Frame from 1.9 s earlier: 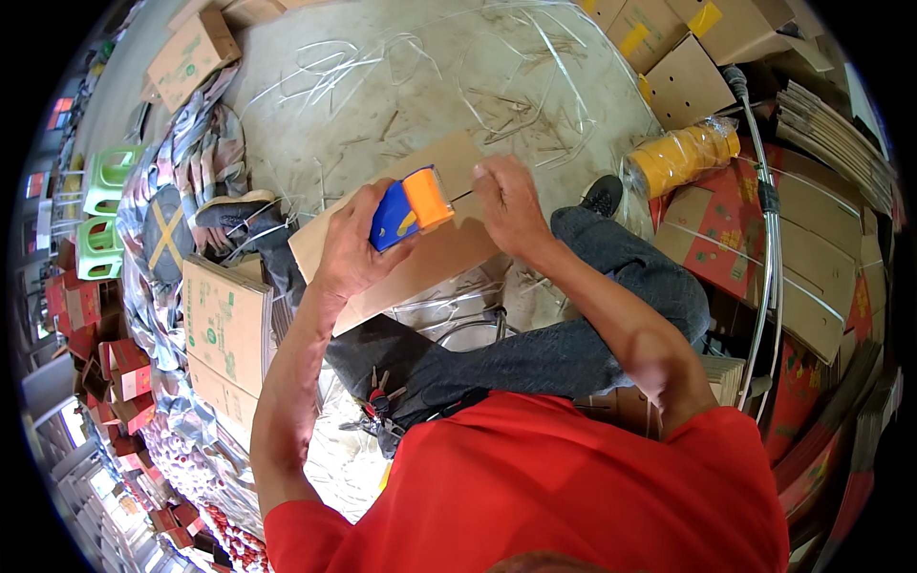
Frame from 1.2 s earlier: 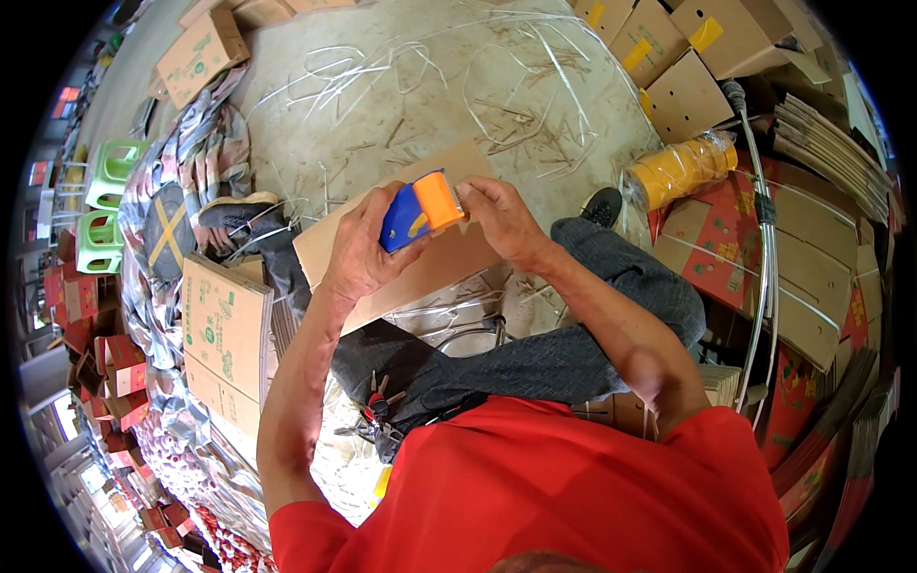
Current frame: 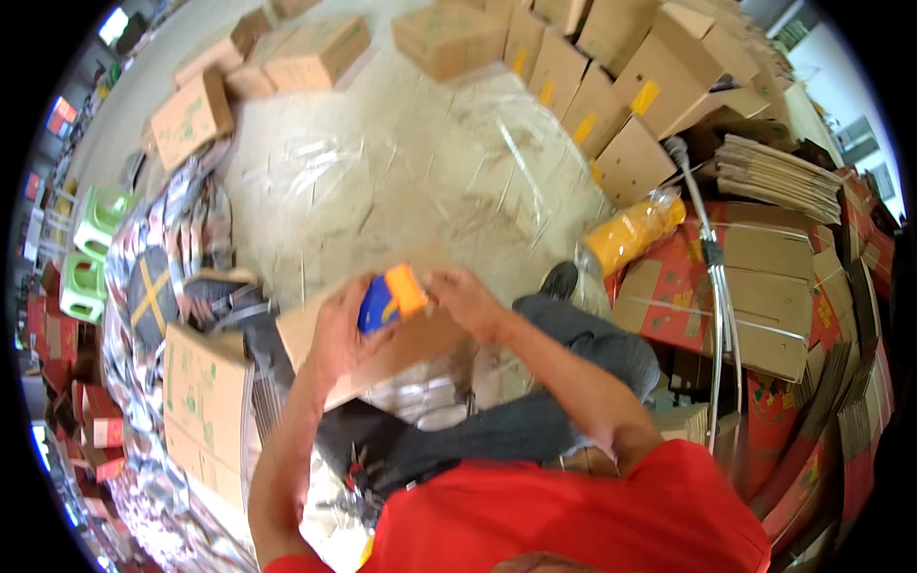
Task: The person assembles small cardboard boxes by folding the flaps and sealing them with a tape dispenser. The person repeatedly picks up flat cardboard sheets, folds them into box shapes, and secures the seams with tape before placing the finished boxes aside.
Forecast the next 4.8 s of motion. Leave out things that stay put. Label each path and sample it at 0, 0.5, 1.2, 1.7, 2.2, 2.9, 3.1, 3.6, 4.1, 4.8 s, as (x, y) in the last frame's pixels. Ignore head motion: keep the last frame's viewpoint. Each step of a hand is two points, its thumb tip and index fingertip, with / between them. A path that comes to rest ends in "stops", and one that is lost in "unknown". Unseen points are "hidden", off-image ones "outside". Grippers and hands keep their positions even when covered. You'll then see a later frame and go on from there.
blue and orange tape dispenser: (391, 298) (392, 296) (416, 294) (409, 298) (418, 291) (431, 282) (421, 287) (421, 284) (414, 288) (320, 343)
left hand: (392, 322)/(373, 277) (399, 317)/(378, 273) (403, 326)/(418, 268) (390, 331)/(413, 279) (398, 323)/(420, 277) (403, 318)/(426, 276) (397, 322)/(418, 280) (406, 322)/(424, 281) (409, 306)/(422, 279) (324, 341)/(339, 323)
right hand: (425, 278)/(426, 297) (435, 278)/(425, 291) (449, 270)/(450, 285) (516, 240)/(520, 255) (498, 259)/(504, 276) (471, 283)/(476, 287) (463, 231)/(458, 219) (442, 259)/(438, 251) (453, 238)/(457, 243) (452, 261)/(456, 272)

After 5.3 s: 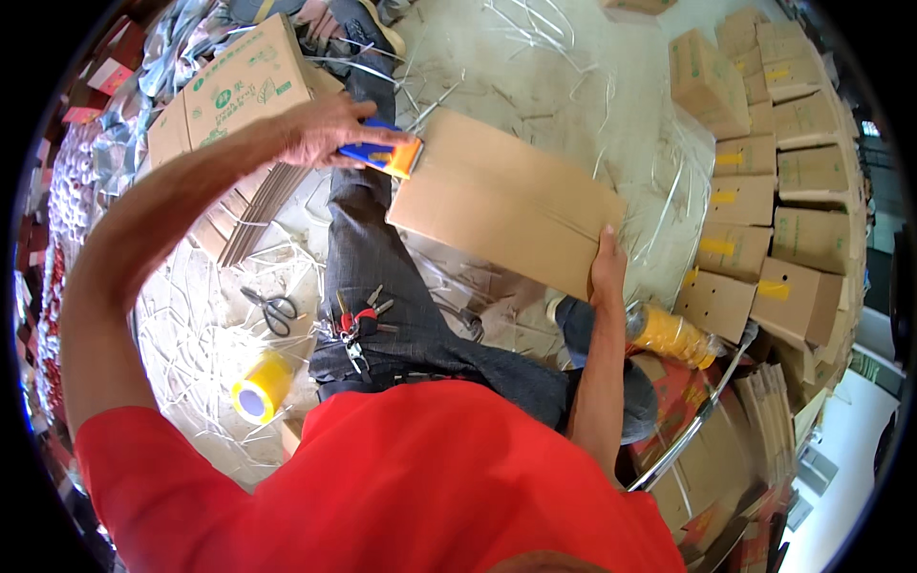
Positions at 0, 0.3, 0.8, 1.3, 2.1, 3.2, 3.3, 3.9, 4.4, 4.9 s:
blue and orange tape dispenser: (384, 150) (475, 186) (478, 195) (459, 174) (419, 217) (309, 246) (304, 258) stops
brown cardboard box with green print: (504, 203) (565, 226) (566, 235) (572, 241) (571, 231) (569, 230) (569, 232) (583, 231) (590, 232) (634, 223)
left hand: (356, 161)/(413, 142) (452, 200)/(504, 177) (462, 205)/(496, 188) (485, 208)/(488, 203) (457, 228)/(460, 217) (323, 227)/(299, 210) (356, 189)/(336, 170) (521, 159)/(516, 150) (508, 193)/(513, 196) (628, 117)/(629, 97)
right hand: (609, 226)/(588, 231) (663, 252)/(645, 255) (681, 270)/(666, 269) (677, 266)/(665, 267) (679, 268)/(660, 268) (684, 263)/(667, 261) (685, 266)/(667, 264) (691, 283)/(674, 278) (692, 287)/(677, 288) (708, 276)/(712, 271)

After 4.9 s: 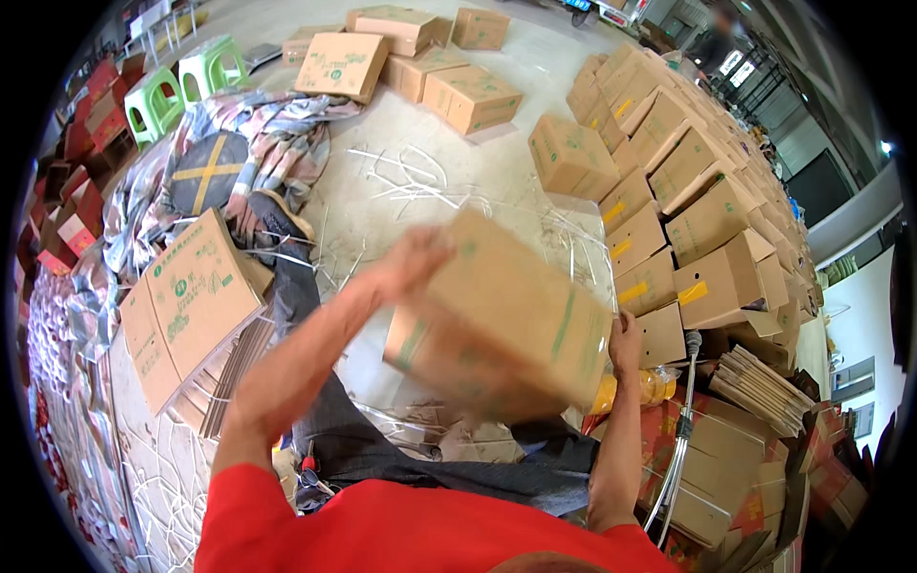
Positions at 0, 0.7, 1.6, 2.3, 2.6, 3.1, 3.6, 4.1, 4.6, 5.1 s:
brown cardboard box with green print: (186, 304) (186, 304) (175, 326) (301, 289) (415, 295) (469, 365) (472, 374) (477, 373) (449, 335) (442, 307)
left hand: (455, 240)/(456, 221) (283, 324)/(259, 296) (244, 347)/(246, 322) (483, 299)/(492, 279) (342, 247)/(347, 221) (385, 370)/(386, 360) (389, 406)/(392, 399) (374, 395)/(361, 388) (357, 304)/(348, 294) (408, 300)/(394, 270)
right hand: (614, 317)/(619, 311) (561, 324)/(562, 314) (503, 338)/(505, 328) (521, 294)/(519, 276) (554, 294)/(553, 285) (588, 323)/(593, 318) (577, 327)/(588, 318) (561, 344)/(568, 328) (538, 338)/(550, 323) (478, 314)/(492, 289)

